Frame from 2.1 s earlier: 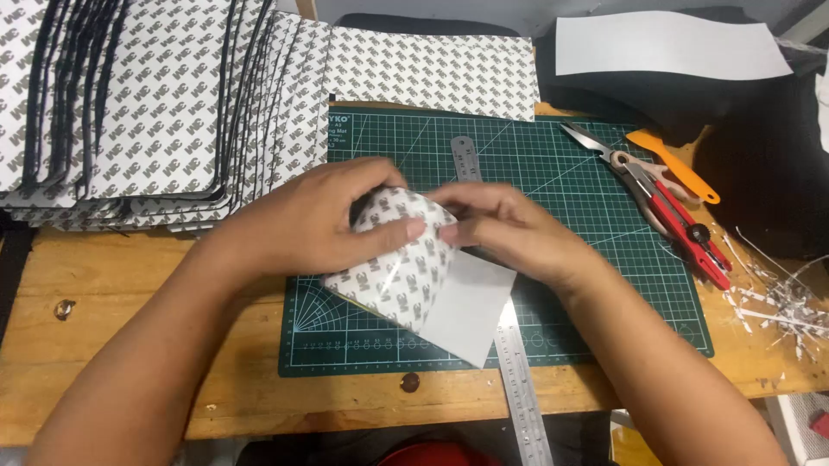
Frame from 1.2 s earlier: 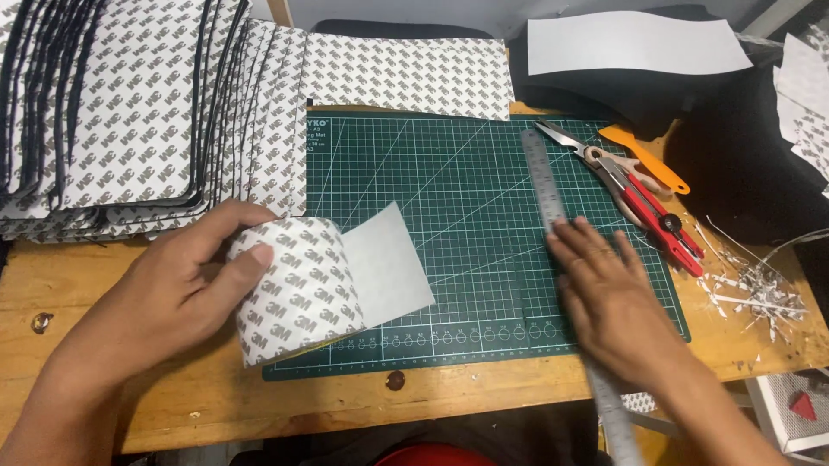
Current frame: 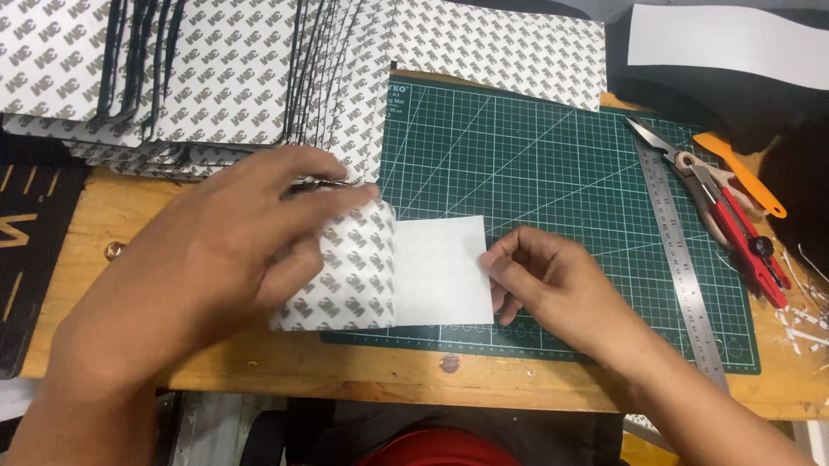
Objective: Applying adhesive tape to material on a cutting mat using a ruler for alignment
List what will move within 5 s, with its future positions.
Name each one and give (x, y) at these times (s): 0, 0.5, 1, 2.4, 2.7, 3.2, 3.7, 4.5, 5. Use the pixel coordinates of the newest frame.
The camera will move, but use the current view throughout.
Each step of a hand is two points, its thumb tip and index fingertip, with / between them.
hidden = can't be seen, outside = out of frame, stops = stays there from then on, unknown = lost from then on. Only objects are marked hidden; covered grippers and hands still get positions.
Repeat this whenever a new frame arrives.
roll of 3M adhesive tape: (339, 265) (324, 261) (281, 256) (258, 247) stops
left hand: (309, 247)/(368, 193) (351, 317)/(336, 253) (323, 337)/(273, 273) (291, 315)/(227, 269) (278, 318)/(213, 268) (284, 316)/(195, 264) (263, 311)/(195, 253) (294, 327)/(217, 258) (298, 311)/(211, 261)
right hand: (487, 260)/(485, 276) (480, 270)/(484, 293) (501, 273)/(503, 295) (592, 290)/(596, 300) (618, 291)/(612, 297) (630, 285)/(628, 293) (633, 288)/(631, 295) (642, 292)/(644, 300) (641, 294)/(644, 300)

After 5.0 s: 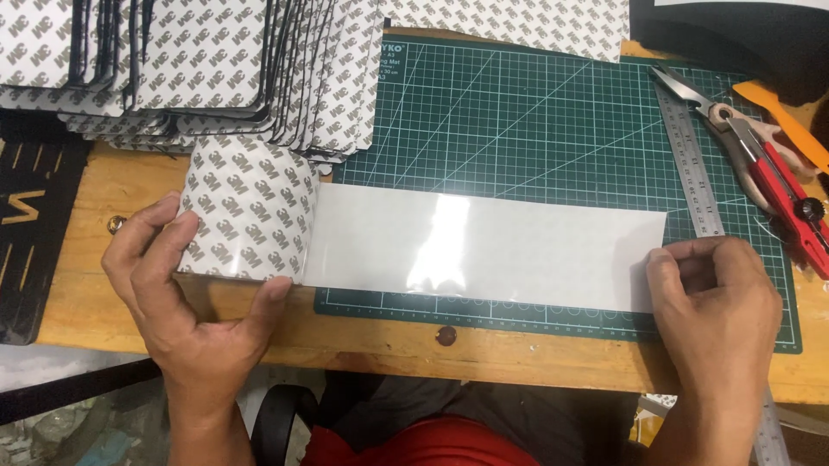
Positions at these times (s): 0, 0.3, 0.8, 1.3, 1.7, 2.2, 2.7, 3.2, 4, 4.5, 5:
roll of 3M adhesive tape: (249, 210) (249, 211) (248, 211) (245, 212) (259, 212) (263, 212) (262, 213) (264, 213) (270, 213) (273, 212) (276, 212)
left hand: (283, 275)/(188, 221) (282, 278)/(185, 221) (275, 281)/(183, 223) (261, 280)/(176, 222) (276, 283)/(192, 217) (286, 282)/(221, 222) (289, 279)/(221, 221) (287, 277)/(222, 218) (291, 284)/(224, 217) (297, 283)/(206, 211) (305, 283)/(219, 217)
right hand: (666, 262)/(670, 268) (667, 262)/(675, 254) (670, 259)/(669, 251) (675, 263)/(673, 254) (685, 262)/(688, 259) (690, 263)/(683, 256) (699, 263)/(689, 253) (716, 265)/(696, 252) (724, 267)/(718, 252) (725, 267)/(715, 250) (731, 259)/(723, 249)

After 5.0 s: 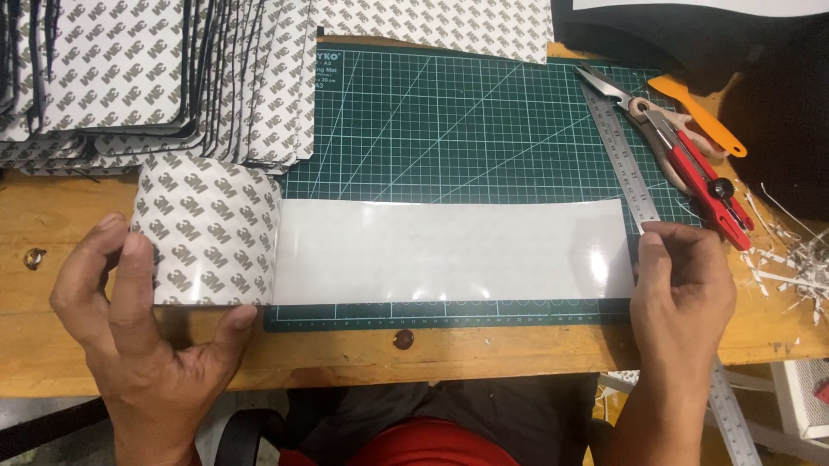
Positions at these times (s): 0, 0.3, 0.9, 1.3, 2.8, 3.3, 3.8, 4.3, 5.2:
roll of 3M adhesive tape: (207, 230) (210, 231) (218, 231) (223, 230) (224, 229) (224, 231) (228, 232) (215, 232) (215, 232)
cut sheet with 3M backing: (706, 5) (706, 5) (706, 5) (706, 5) (706, 5) (706, 5) (706, 5) (706, 5) outside
left hand: (247, 302)/(139, 241) (254, 304)/(148, 244) (263, 303)/(147, 239) (265, 300)/(147, 236) (272, 301)/(141, 234) (271, 302)/(143, 237) (269, 310)/(141, 236) unknown
right hand: (656, 240)/(649, 232) (655, 240)/(650, 231) (661, 242)/(657, 229) (654, 256)/(651, 238) (644, 255)/(636, 239) (644, 257)/(635, 239) (656, 258)/(647, 243) (727, 252)/(727, 254) (736, 38)/(734, 1)

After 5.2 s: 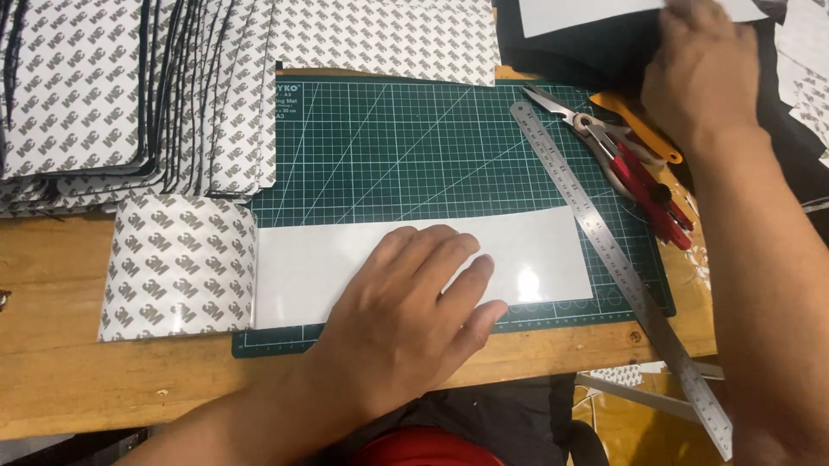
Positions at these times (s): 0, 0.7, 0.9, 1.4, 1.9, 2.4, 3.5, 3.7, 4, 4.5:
cut sheet with 3M backing: (635, 8) (503, 70) (484, 149) (459, 140) (448, 166) (455, 195) (460, 238) (460, 237) (465, 232) (385, 227)
left hand: (502, 304)/(486, 271) (401, 210)/(267, 113) (356, 190)/(284, 111) (310, 172)/(305, 169) (293, 186)/(286, 172) (309, 221)/(297, 232) (341, 257)/(320, 244) (343, 267)/(323, 252) (342, 292)/(312, 290) (232, 264)/(192, 277)
right hand: (664, 58)/(659, 26) (611, 29)/(574, 3) (601, 86)/(562, 69) (599, 137)/(615, 95) (621, 181)/(627, 173) (618, 187)/(639, 181) (607, 255)/(608, 229) (605, 253)/(608, 237) (610, 248)/(619, 240) (563, 244)/(572, 227)

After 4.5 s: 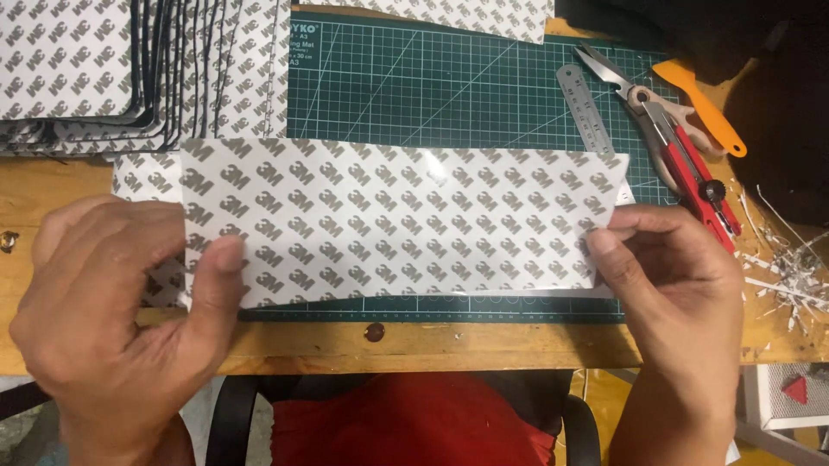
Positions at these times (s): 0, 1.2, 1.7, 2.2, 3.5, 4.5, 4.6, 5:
cut sheet with 3M backing: (402, 220) (385, 214) (391, 217) (449, 232) (472, 237) (468, 241) stops
left hand: (235, 238)/(193, 248) (233, 235)/(207, 239) (230, 236)/(198, 246) (294, 311)/(260, 330) (360, 266)/(339, 266) (363, 260)/(344, 267) stops
right hand: (595, 242)/(609, 225) (565, 248)/(576, 231) (584, 264)/(592, 231) (632, 257)/(640, 249) (623, 271)/(622, 258) (611, 277)/(617, 254) stops

